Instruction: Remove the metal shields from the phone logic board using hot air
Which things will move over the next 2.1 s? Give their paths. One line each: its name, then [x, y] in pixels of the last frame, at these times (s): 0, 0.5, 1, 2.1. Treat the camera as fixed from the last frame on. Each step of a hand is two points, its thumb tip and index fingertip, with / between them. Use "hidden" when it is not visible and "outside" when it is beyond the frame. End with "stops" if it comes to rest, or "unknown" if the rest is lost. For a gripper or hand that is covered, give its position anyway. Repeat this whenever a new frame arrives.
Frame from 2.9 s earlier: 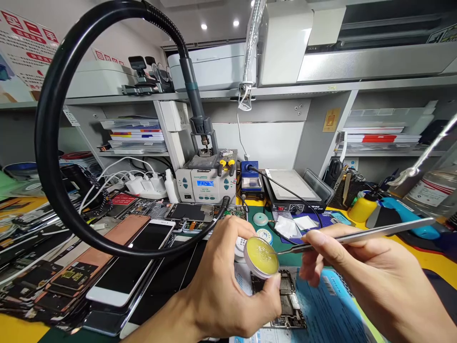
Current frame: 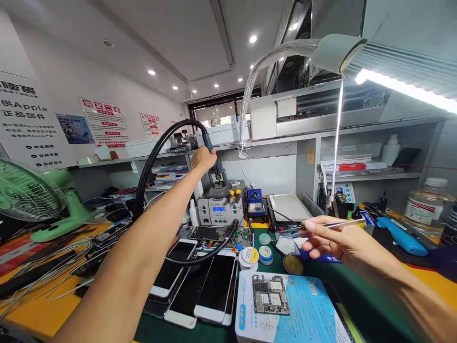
long metal tweezers: [328, 227] [326, 227] [321, 258] [330, 289]
gray hot air gun with black hose: [211, 152] [205, 146] [194, 162] [227, 229]
left hand: [215, 152]/[209, 150] [208, 138]/[201, 137] [199, 165]/[199, 171] [234, 232]/[238, 224]
right hand: [308, 222]/[304, 227] [305, 223]/[301, 228] [303, 254]/[301, 259] [308, 288]/[309, 293]

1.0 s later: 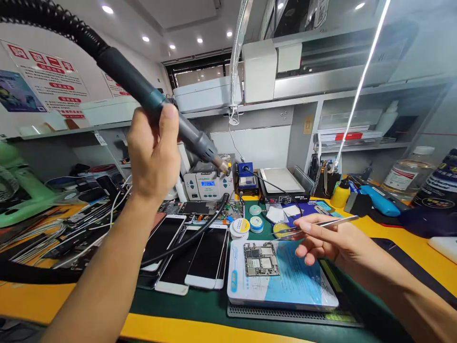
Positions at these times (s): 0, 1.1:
long metal tweezers: [318, 226] [320, 252]
gray hot air gun with black hose: [164, 111] [217, 202]
left hand: [174, 119]/[177, 131] [225, 205]/[230, 196]
right hand: [300, 224]/[296, 228] [300, 253]/[298, 256]

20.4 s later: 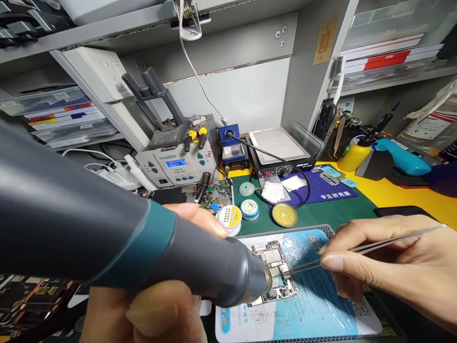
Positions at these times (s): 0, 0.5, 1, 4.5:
long metal tweezers: [363, 250] [364, 248] [365, 248] [375, 241]
left hand: [183, 262]/[182, 231] [179, 263]/[183, 239] [186, 257]/[191, 232] unknown
right hand: [326, 263]/[338, 278] [328, 261]/[339, 273] [325, 259]/[336, 271] [335, 246]/[346, 264]

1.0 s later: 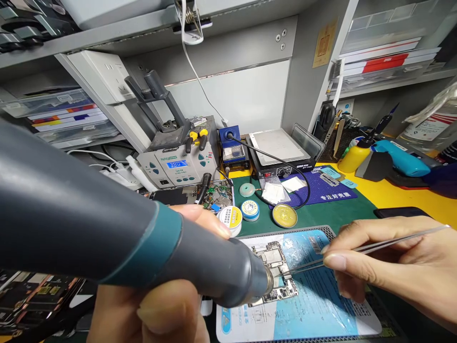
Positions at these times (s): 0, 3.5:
long metal tweezers: [364, 249] [373, 241]
right hand: [325, 259]/[336, 271] [334, 246]/[345, 264]

